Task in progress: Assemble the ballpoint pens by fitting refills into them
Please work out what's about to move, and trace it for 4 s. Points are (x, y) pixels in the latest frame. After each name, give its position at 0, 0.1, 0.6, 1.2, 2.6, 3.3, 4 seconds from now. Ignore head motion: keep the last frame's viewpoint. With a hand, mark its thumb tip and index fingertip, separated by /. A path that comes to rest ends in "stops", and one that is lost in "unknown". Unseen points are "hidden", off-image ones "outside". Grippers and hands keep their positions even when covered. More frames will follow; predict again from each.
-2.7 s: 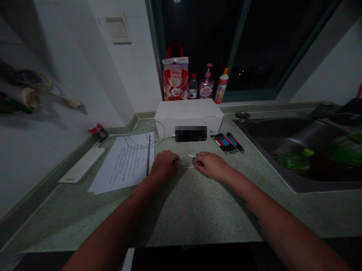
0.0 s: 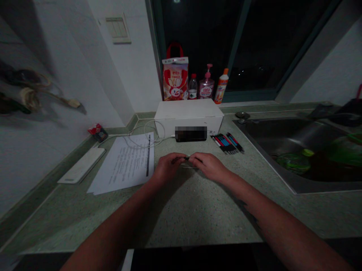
black pen grip section: (187, 158) (188, 158) (192, 170) (194, 167) (192, 158) (191, 158) (189, 160)
left hand: (183, 159)/(186, 158) (183, 159)/(186, 158) (173, 157)/(178, 157) (171, 162)/(176, 159) (184, 160)/(183, 160) (184, 159)/(183, 159) (185, 161)/(185, 163)
right hand: (190, 160)/(189, 162) (190, 159)/(189, 162) (191, 174)/(187, 171) (190, 171)/(190, 170) (191, 162)/(189, 156) (191, 160)/(189, 155) (192, 157)/(194, 165)

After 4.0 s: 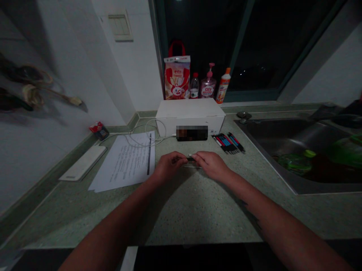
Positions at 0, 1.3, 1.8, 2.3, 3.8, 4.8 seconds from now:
white pen barrel: (193, 155) (193, 155) (193, 155) (193, 155) (193, 156) (199, 147)
black pen grip section: (190, 159) (196, 180) stops
left hand: (185, 160)/(186, 162) (178, 158)/(182, 158) (181, 161)/(186, 163) (182, 162)/(185, 158) (179, 156)/(182, 156) (186, 170)/(187, 170)
right hand: (193, 156)/(195, 165) (199, 161)/(198, 163) (199, 162)/(197, 163) (200, 166)/(199, 168) (197, 157)/(195, 157) (200, 152)/(198, 146)

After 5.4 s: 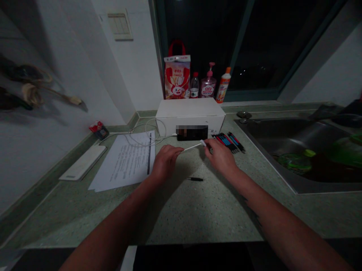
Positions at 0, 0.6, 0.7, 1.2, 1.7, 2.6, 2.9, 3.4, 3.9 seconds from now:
white pen barrel: (205, 145) (193, 152) (192, 153) (202, 143) (196, 149) (190, 156) (191, 157) (193, 158) (190, 157)
black pen grip section: (197, 179) (197, 179) (197, 179) (196, 179) (176, 151) (181, 158) stops
thin white pen refill: (192, 147) (185, 153) (185, 154) (199, 133) (188, 147) hidden hidden hidden hidden
left hand: (178, 151)/(183, 151) (179, 153)/(185, 154) (182, 155)/(186, 149) (197, 185)/(198, 179) (177, 153)/(181, 146) (181, 159)/(188, 157) stops
right hand: (206, 148)/(203, 144) (199, 153)/(195, 152) (198, 154)/(194, 154) (204, 149)/(200, 136) (205, 154)/(191, 147) (200, 158)/(187, 153) (197, 158)/(190, 157) (193, 161)/(190, 159) (191, 159)/(189, 160)

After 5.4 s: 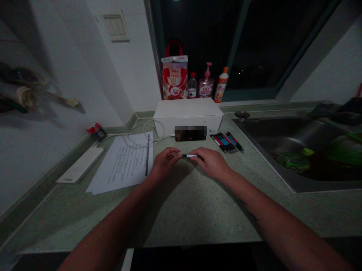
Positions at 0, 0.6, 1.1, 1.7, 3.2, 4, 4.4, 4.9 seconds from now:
white pen barrel: (193, 156) (190, 157) (194, 151) (197, 157) (209, 136) hidden hidden hidden
black pen grip section: (184, 156) (184, 156) (184, 155) (193, 169) (207, 128) hidden hidden hidden
left hand: (180, 156)/(179, 156) (179, 155)/(178, 154) (181, 157)/(179, 157) (193, 177)/(191, 176) (188, 167)/(190, 164) (191, 170)/(192, 167) stops
right hand: (192, 158)/(189, 157) (192, 158)/(190, 162) (197, 146)/(200, 142) (196, 148)/(195, 139) (207, 141)/(205, 137) (221, 143)/(229, 137) (235, 144)/(234, 143) (237, 146)/(237, 145)

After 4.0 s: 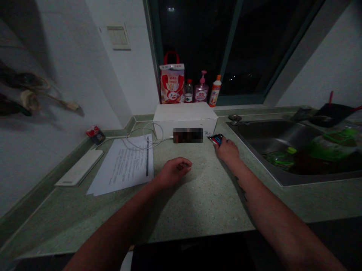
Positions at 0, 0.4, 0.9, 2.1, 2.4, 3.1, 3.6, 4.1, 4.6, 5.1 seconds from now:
bunch of colored pens: (218, 140) (221, 141) (223, 145) (189, 149) (181, 146) (181, 154) (187, 154) stops
left hand: (189, 169)/(191, 167) (191, 170)/(193, 168) (190, 168)/(192, 166) (188, 154)/(183, 149) (182, 152)/(177, 148) (191, 157)/(186, 159) (195, 160)/(192, 161) stops
right hand: (216, 144)/(224, 138) (229, 144)/(228, 144) (231, 146)/(231, 145) (178, 167)/(176, 156) (176, 172)/(175, 151) (190, 155)/(184, 149) (193, 149)/(184, 155) (192, 150)/(186, 158) (195, 147)/(185, 154) (195, 148)/(186, 154)

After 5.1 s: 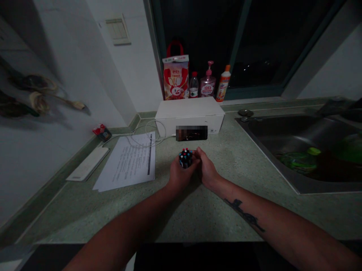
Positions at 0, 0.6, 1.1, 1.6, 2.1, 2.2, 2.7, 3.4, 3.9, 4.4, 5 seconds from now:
bunch of colored pens: (186, 158) (173, 144) (139, 150) (143, 152) stops
blue ballpoint pen: hidden hidden hidden hidden hidden hidden (152, 157) (157, 160) (157, 155) (185, 155) (189, 152)
left hand: (198, 161)/(194, 161) (182, 148)/(177, 147) (145, 155)/(135, 155) (149, 155)/(139, 155) (150, 157)/(140, 154) (150, 158)/(140, 153) (152, 161)/(148, 162) (154, 162)/(153, 162) (154, 158)/(153, 158) (183, 157)/(185, 154) (181, 156)/(184, 153)
right hand: (197, 147)/(188, 153) (196, 146)/(186, 153) (194, 148)/(184, 154) (193, 149)/(184, 155) (193, 149)/(184, 154) (193, 149)/(183, 154) (193, 149)/(184, 155) (193, 149)/(184, 155) (192, 149)/(184, 155) (190, 152)/(188, 152) (194, 148)/(195, 150)

